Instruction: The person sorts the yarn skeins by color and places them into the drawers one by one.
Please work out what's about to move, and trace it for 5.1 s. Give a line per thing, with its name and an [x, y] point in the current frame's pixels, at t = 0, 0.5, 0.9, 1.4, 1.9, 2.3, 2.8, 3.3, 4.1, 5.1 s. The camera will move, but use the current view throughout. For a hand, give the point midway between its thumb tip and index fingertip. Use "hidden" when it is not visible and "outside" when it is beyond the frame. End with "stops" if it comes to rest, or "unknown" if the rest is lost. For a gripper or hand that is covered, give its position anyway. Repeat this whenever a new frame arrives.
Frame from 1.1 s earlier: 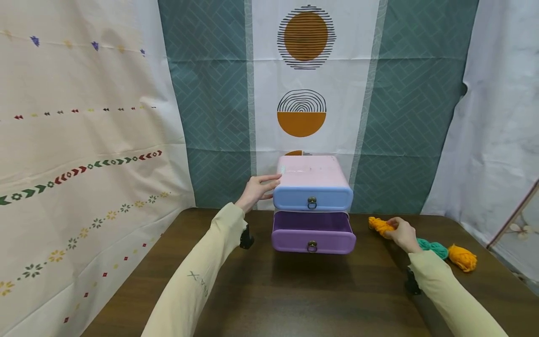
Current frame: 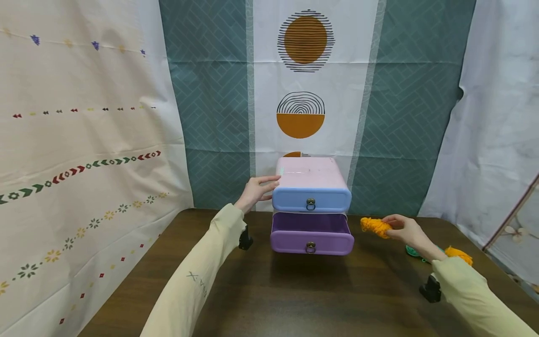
orange yarn skein: [376, 227] [370, 227] [366, 223] [346, 223] [320, 221] [305, 218] [296, 218] [297, 233] stops
right hand: [381, 228] [377, 227] [374, 222] [352, 221] [326, 218] [310, 216] [302, 216] [302, 217] [332, 214] [390, 220]

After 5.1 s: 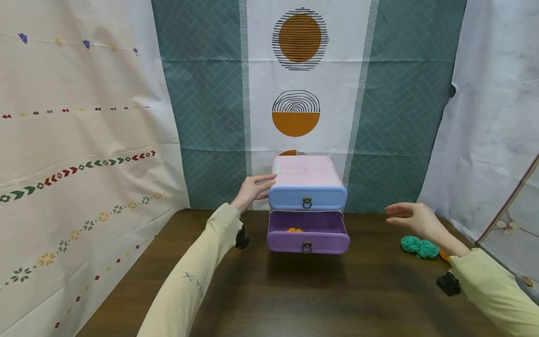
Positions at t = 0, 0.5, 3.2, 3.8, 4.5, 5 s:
orange yarn skein: [446, 256] [446, 256] [446, 244] [426, 235] [403, 234] [389, 233]
right hand: [385, 215] [414, 218] [447, 240] [427, 232] [403, 230] [389, 229]

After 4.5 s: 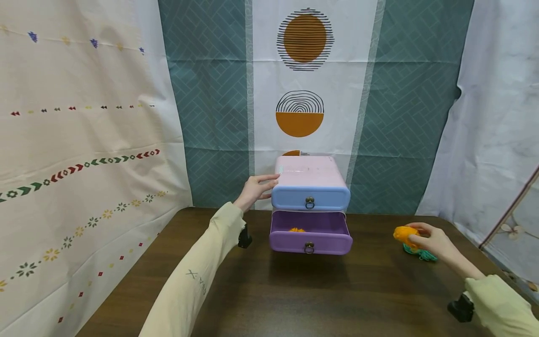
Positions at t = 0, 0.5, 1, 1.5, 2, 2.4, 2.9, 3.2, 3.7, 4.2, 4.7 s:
orange yarn skein: [407, 236] [393, 235] [380, 229] [363, 222] [340, 220] [332, 219] [328, 229] stops
right hand: [406, 233] [393, 231] [380, 225] [362, 220] [338, 217] [330, 217] [333, 215] [333, 216] [334, 219] [325, 235] [317, 247]

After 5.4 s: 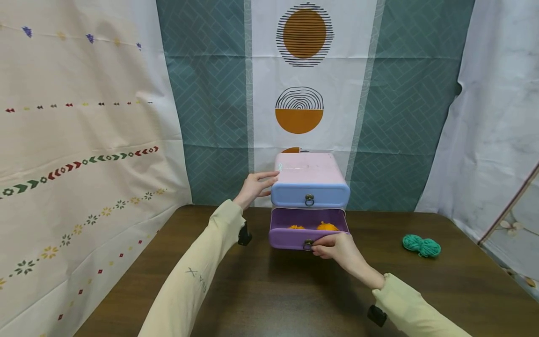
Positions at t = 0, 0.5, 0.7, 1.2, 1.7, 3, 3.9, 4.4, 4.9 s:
purple drawer with ring pull: [310, 241] [310, 238] [309, 235] [309, 225] [308, 219] stops
right hand: [310, 250] [309, 248] [309, 245] [309, 234] [307, 228] [309, 231] [307, 242] stops

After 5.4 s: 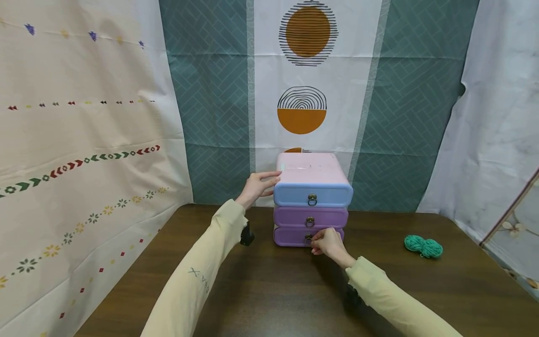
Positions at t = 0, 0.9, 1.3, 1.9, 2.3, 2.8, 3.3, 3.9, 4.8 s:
purple drawer with ring pull: [309, 237] [309, 238] [308, 239] [308, 241] [308, 240] [307, 241] [307, 244] [308, 249] [309, 252]
right hand: [309, 243] [310, 245] [308, 246] [310, 246] [310, 246] [307, 246] [307, 249] [309, 255] [310, 258]

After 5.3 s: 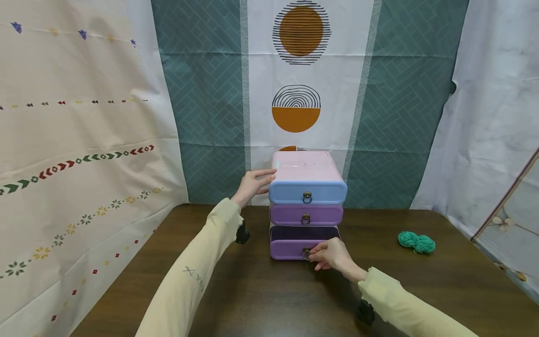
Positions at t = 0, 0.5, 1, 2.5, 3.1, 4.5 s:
green yarn skein: [417, 242] [417, 242] [417, 242] [417, 242] [415, 242] [381, 231]
right hand: [307, 256] [312, 257] [338, 242] [411, 229] [416, 241] [383, 230]

